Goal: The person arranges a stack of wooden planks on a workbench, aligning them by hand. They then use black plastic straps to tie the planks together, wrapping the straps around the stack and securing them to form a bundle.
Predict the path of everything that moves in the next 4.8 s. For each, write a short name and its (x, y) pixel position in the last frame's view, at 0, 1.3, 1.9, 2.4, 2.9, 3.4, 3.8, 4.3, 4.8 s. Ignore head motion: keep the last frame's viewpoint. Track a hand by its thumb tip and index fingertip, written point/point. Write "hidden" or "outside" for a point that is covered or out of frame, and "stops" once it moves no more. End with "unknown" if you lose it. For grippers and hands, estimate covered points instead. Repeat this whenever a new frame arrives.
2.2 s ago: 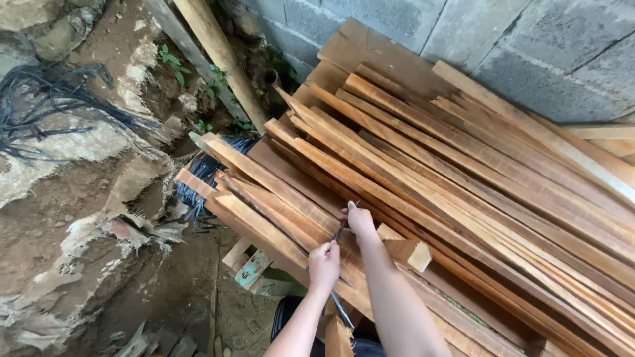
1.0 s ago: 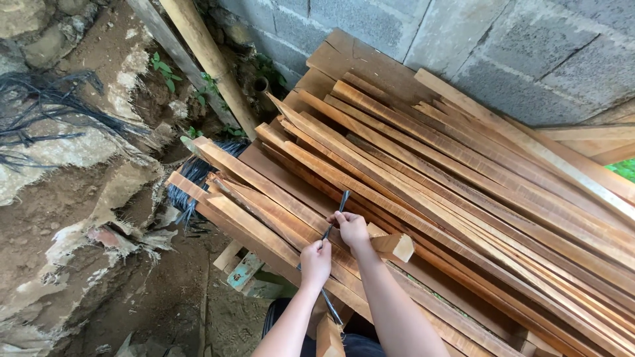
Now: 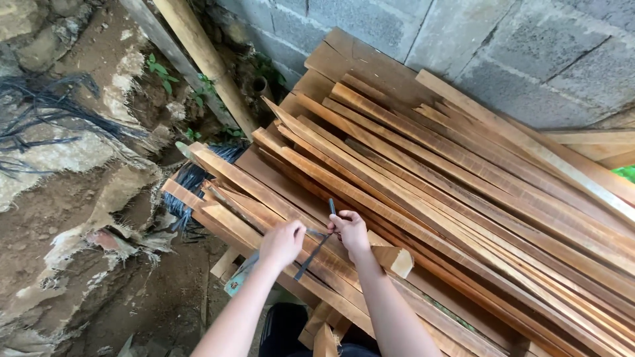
black plastic strap: (321, 241) (331, 223) (331, 221) (327, 232) (331, 236) (334, 235) (333, 233) (334, 214) (333, 211)
left hand: (303, 230)/(303, 236) (329, 223)/(327, 222) (330, 221)/(329, 222) (328, 220)/(327, 221) (329, 224)/(327, 226) (329, 220)/(325, 219) (329, 219)/(324, 218) (335, 226)/(331, 224) (336, 224)/(331, 226)
right hand: (333, 216)/(340, 214) (331, 215)/(329, 221) (335, 222)/(330, 218) (325, 232)/(327, 236) (336, 231)/(343, 236) (339, 258)/(345, 258) (333, 242)/(344, 235) (339, 213)/(334, 214) (340, 204)/(334, 207)

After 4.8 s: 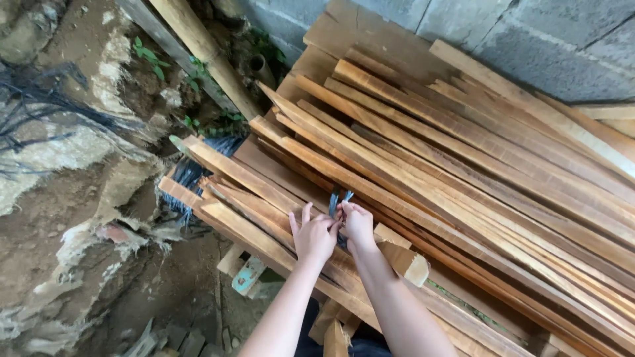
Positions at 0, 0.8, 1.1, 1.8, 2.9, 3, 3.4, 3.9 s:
black plastic strap: (336, 214) (332, 230) (332, 236) (332, 236) (336, 214) (335, 214) (335, 217) (334, 237)
left hand: (341, 225)/(336, 226) (299, 233)/(258, 228) (288, 263)/(292, 264) (295, 261)/(295, 260) (338, 228)/(335, 233) (337, 228)/(335, 232) (332, 227)/(331, 227) (285, 261)/(293, 262)
right hand: (344, 202)/(338, 205) (332, 235)/(335, 233) (310, 244)/(329, 254) (314, 241)/(334, 247) (340, 206)/(334, 213) (341, 205)/(335, 212) (339, 206)/(335, 210) (310, 238)/(332, 247)

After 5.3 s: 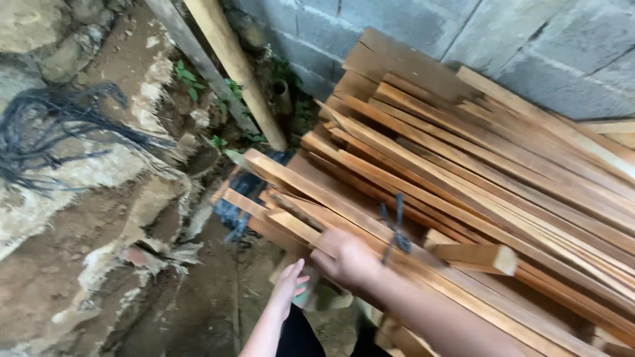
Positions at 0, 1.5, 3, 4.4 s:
black plastic strap: hidden (253, 238) (277, 283) (287, 285)
bundle of wooden planks: (466, 302) (457, 312) stops
left hand: (299, 263)/(303, 265) (250, 219)/(248, 216) (247, 227)/(244, 229) (295, 269)/(297, 265)
right hand: (316, 254)/(314, 250) (270, 237)/(261, 239) (278, 282)/(275, 279) (301, 260)/(301, 256)

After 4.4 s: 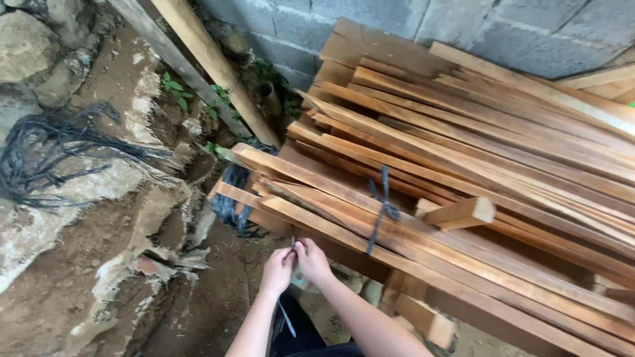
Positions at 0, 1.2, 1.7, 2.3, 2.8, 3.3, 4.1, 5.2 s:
black plastic strap: (288, 273) (246, 256) (242, 249) (184, 243) (219, 244) (214, 232) (224, 238) (227, 229)
left hand: (293, 256)/(295, 253) (246, 221)/(248, 217) (246, 228)/(249, 221) (253, 225)/(248, 226) (251, 220)/(249, 221) (250, 213)/(251, 214) (252, 222)/(252, 223) (250, 228)/(250, 230)
right hand: (297, 245)/(297, 243) (260, 237)/(260, 234) (244, 244)/(241, 243) (197, 257)/(193, 251) (244, 235)/(252, 234) (245, 230)/(249, 228) (255, 241)/(262, 246) (254, 228)/(254, 228)

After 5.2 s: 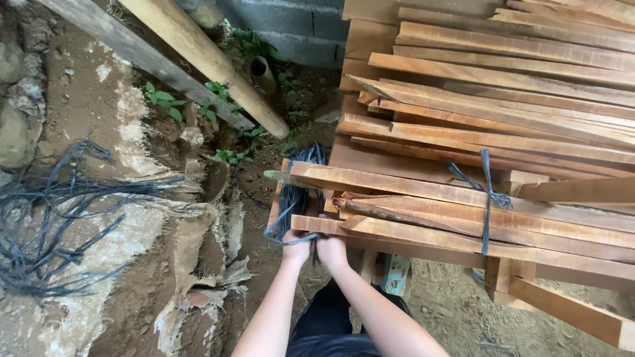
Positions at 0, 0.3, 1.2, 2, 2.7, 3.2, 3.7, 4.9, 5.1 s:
black plastic strap: (290, 241) (306, 274) (311, 284) (307, 254) (310, 238) (313, 238) (315, 240) (317, 238) (321, 244)
left hand: (312, 232)/(311, 233) (311, 232)/(309, 229) (315, 231)/(311, 232) (312, 227)/(310, 230) (315, 231)/(312, 228) (309, 226)/(310, 226) (308, 225)/(306, 227) (317, 225)/(319, 228) (320, 223)/(324, 226)
right hand: (321, 233)/(321, 233) (335, 270)/(326, 267) (349, 283)/(371, 299) (327, 236)/(326, 235) (317, 212)/(331, 222) (330, 234)/(328, 231) (329, 229)/(327, 225) (326, 223)/(330, 224) (320, 216)/(331, 226)

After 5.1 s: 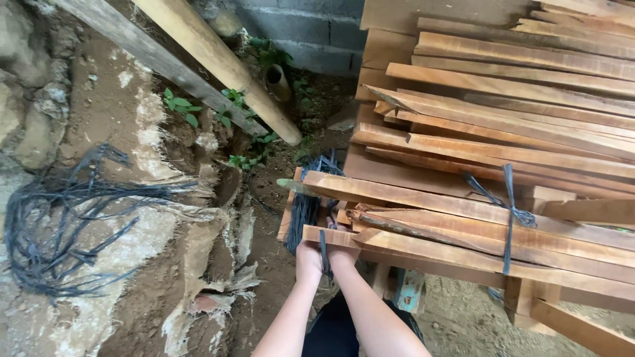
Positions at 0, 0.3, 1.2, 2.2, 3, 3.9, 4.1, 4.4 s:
black plastic strap: (324, 253) (332, 248) (357, 206) (354, 205) (394, 239) (534, 244) (549, 248) (544, 243)
bundle of wooden planks: (590, 256) (590, 256) (590, 256) (590, 256) (590, 256) (620, 247) (619, 247) (615, 243)
left hand: (324, 231)/(328, 235) (317, 239)/(322, 242) (317, 232)/(318, 228) (330, 236)/(319, 227) (306, 231)/(307, 233) (478, 262)/(471, 220) (468, 260)/(466, 217) (466, 259)/(463, 214)
right hand: (324, 224)/(335, 235) (339, 262)/(342, 253) (330, 166)/(337, 162) (325, 137)/(330, 135) (396, 178)/(387, 170) (567, 235)/(562, 216) (565, 241)/(571, 219) (558, 238)/(566, 217)

